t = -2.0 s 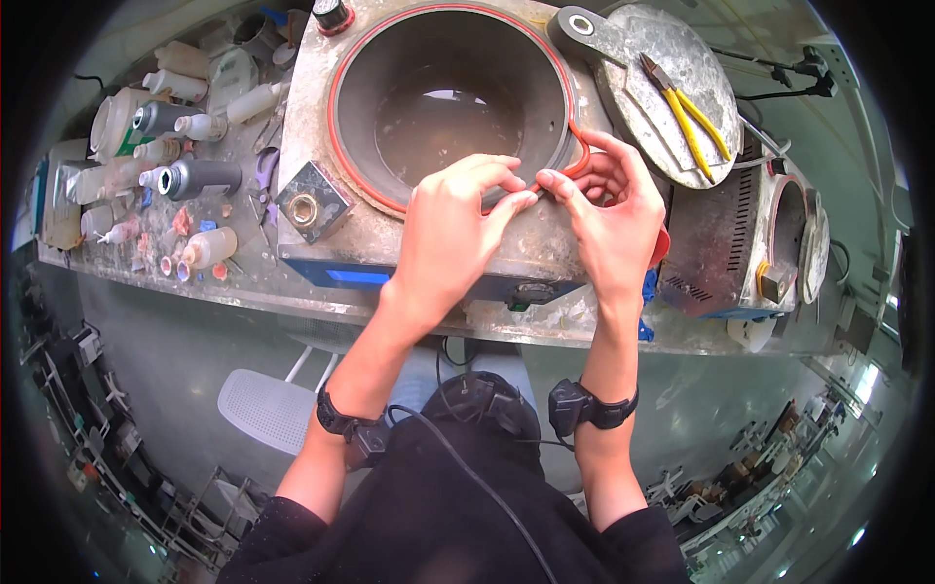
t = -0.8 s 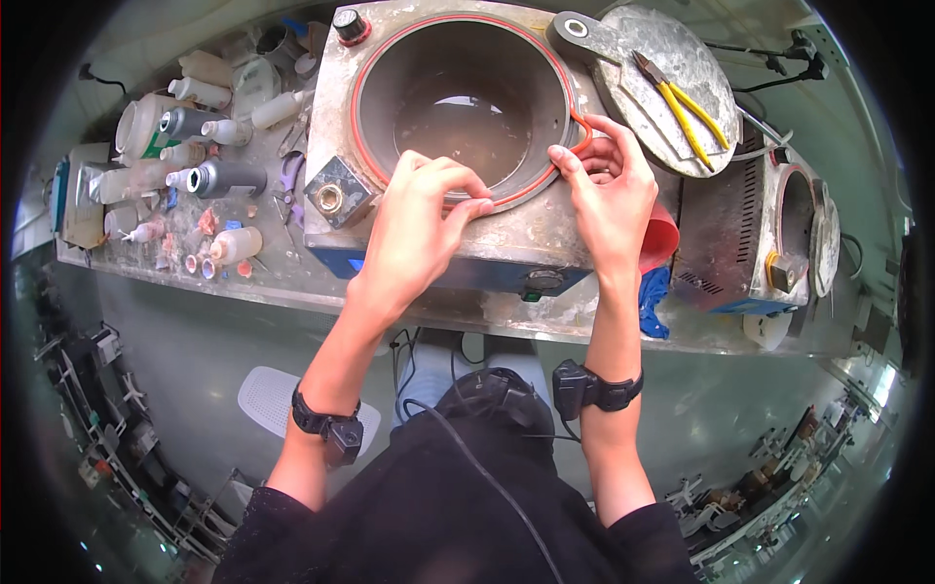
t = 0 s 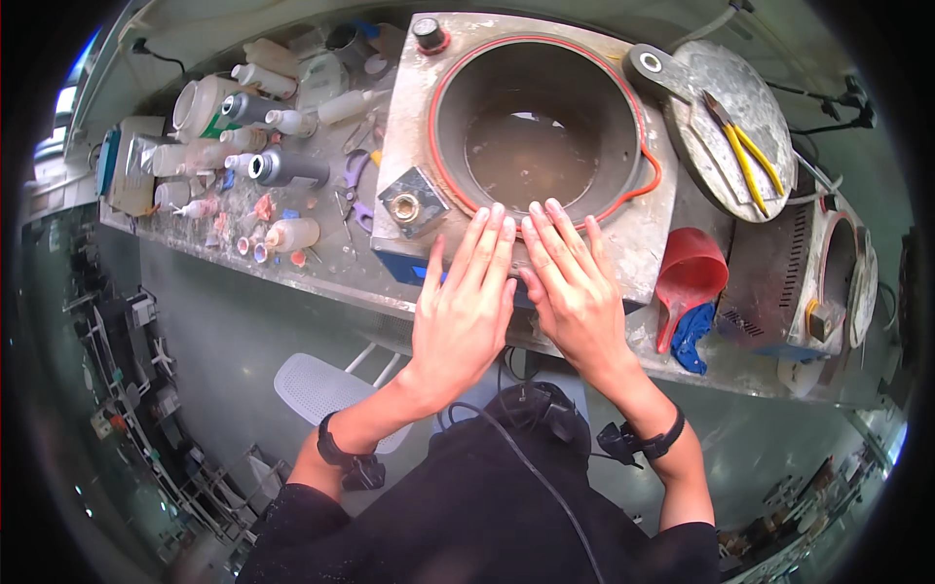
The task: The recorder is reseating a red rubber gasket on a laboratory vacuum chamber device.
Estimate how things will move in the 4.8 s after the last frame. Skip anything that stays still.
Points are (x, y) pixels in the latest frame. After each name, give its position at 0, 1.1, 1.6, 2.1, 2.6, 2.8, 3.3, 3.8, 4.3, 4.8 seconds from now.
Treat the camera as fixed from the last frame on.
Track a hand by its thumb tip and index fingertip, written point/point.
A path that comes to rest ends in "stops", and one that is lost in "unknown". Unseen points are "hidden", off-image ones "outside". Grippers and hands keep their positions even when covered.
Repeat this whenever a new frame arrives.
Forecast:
left hand: (505, 282)/(505, 218) (449, 138)/(390, 68) (462, 75)/(396, 34) (454, 94)/(408, 52) (466, 83)/(407, 42) (465, 81)/(408, 43) (451, 80)/(414, 33) (621, 196)/(649, 144) (623, 190)/(639, 159) (625, 183)/(640, 157)
right hand: (530, 272)/(527, 222) (473, 203)/(443, 151) (479, 127)/(454, 82) (487, 125)/(461, 75) (529, 106)/(517, 45) (549, 115)/(559, 45) (594, 135)/(640, 93) (640, 172)/(644, 165) stops

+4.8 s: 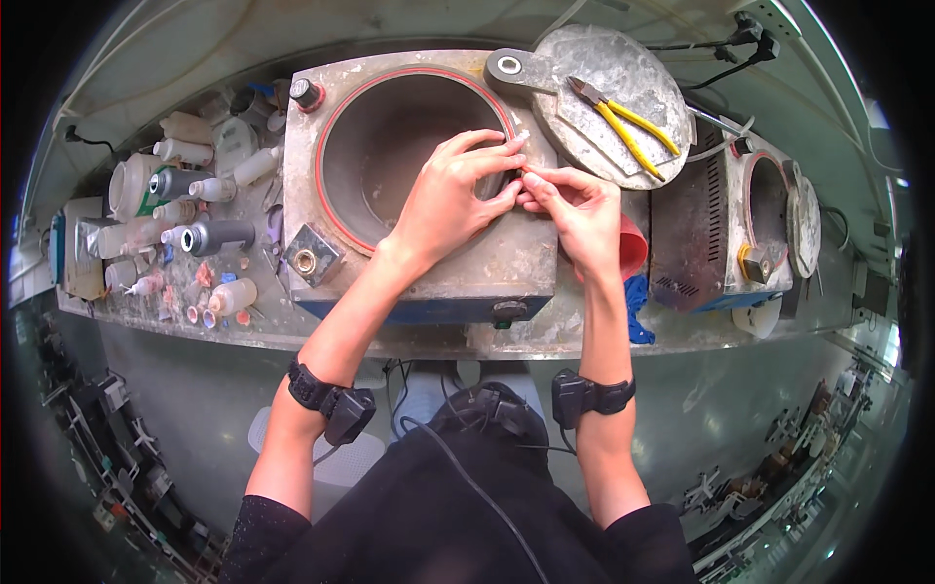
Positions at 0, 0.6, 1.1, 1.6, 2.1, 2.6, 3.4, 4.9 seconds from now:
left hand: (512, 188)/(521, 159) (517, 183)/(522, 152) (510, 179)/(521, 148) (520, 173)/(523, 146) (519, 169)/(524, 137) (521, 170)/(525, 138) (519, 149)/(525, 133) (523, 135)/(522, 124)
right hand: (528, 177)/(524, 169) (516, 167)/(514, 170) (516, 161)/(520, 158) (523, 156)/(526, 149) (516, 157)/(525, 148) (526, 156)/(527, 143) (526, 160)/(531, 143) (516, 152)/(524, 158)

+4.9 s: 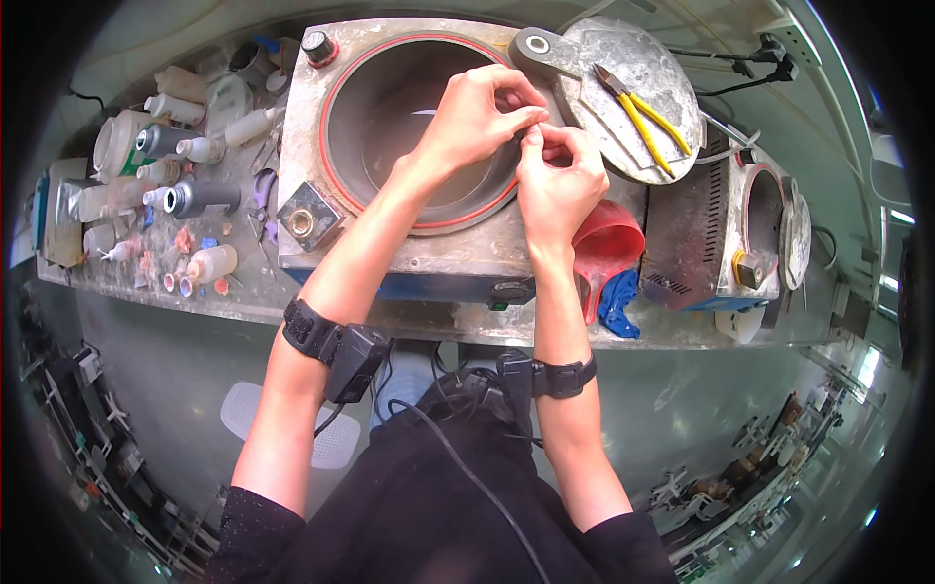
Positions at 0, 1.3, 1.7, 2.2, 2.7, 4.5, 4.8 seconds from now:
left hand: (541, 115)/(539, 104) (532, 97)/(536, 76) (521, 90)/(529, 77) (517, 79)/(519, 65) (519, 66)/(513, 56) (501, 54)/(510, 44) (505, 61)/(506, 52)
right hand: (532, 131)/(539, 138) (522, 119)/(531, 115) (524, 117)/(532, 107) (523, 98)/(528, 90) (515, 85)/(520, 83) (511, 77)/(516, 68) (511, 76)/(517, 70)

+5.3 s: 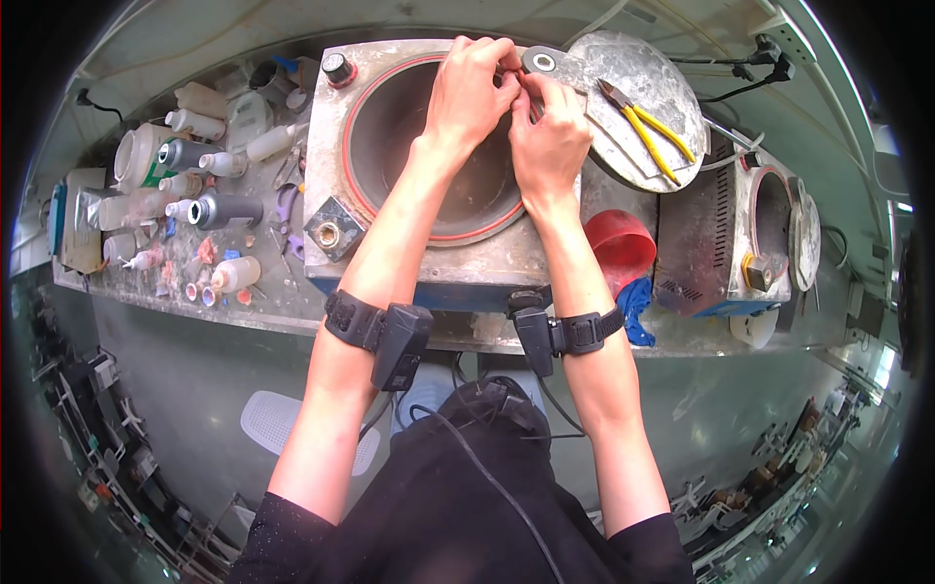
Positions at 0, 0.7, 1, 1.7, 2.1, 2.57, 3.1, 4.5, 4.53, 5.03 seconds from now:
left hand: (511, 74)/(510, 64) (512, 74)/(515, 61) (512, 74)/(516, 59) (500, 78)/(513, 64) (505, 75)/(511, 71) (499, 70)/(504, 63) (495, 74)/(506, 68) (476, 64)/(504, 59) (475, 63)/(504, 60) (458, 58)/(491, 55)

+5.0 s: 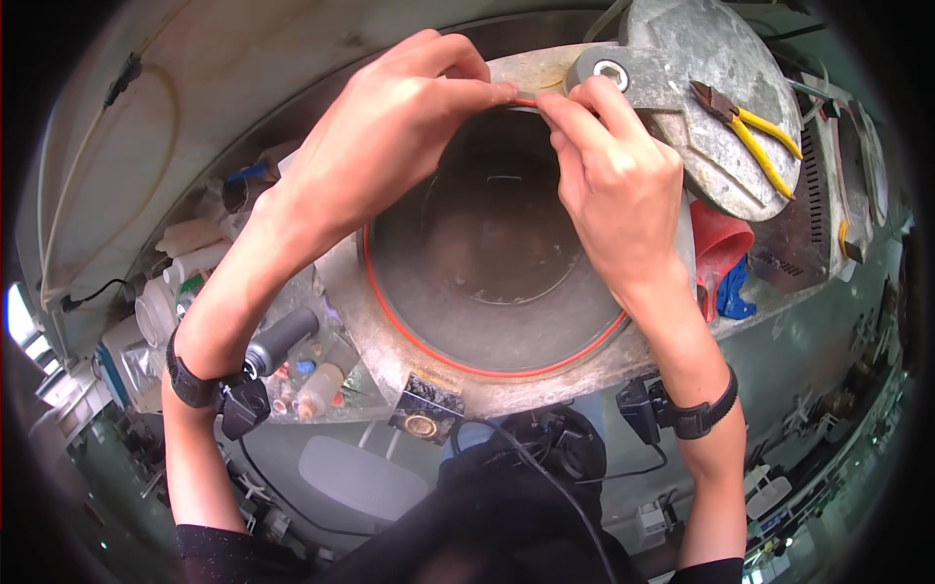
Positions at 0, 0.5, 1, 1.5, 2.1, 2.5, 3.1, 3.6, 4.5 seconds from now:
left hand: (462, 101)/(510, 80) (455, 107)/(492, 76) (461, 117)/(495, 97) (454, 107)/(489, 91) (452, 113)/(473, 92) (469, 119)/(478, 101) (463, 99)/(484, 80) (463, 103)/(480, 88) (463, 101)/(472, 85)
right hand: (561, 126)/(552, 113) (542, 114)/(531, 98) (531, 112)/(516, 94) (529, 114)/(518, 98) (518, 105)/(520, 102) (516, 101)/(520, 96) (514, 97)/(508, 89) (516, 106)/(506, 98) (505, 99)/(484, 79)

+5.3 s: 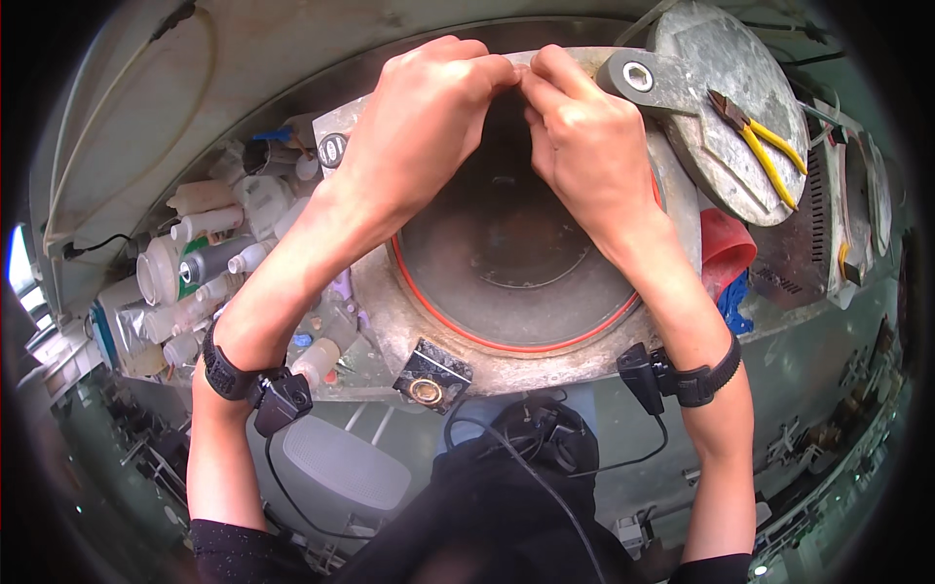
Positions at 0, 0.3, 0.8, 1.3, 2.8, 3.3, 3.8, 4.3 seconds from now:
left hand: (489, 82)/(508, 68) (485, 85)/(505, 74) (480, 88)/(505, 76) (488, 95)/(515, 76) (483, 83)/(503, 65) (472, 87)/(496, 60) (471, 93)/(491, 76) (457, 89)/(474, 70)
right hand: (536, 104)/(530, 91) (539, 87)/(525, 80) (534, 80)/(529, 70) (531, 84)/(518, 70) (523, 107)/(528, 110) (527, 117)/(533, 115) (523, 122)/(523, 103) (516, 111)/(513, 94)

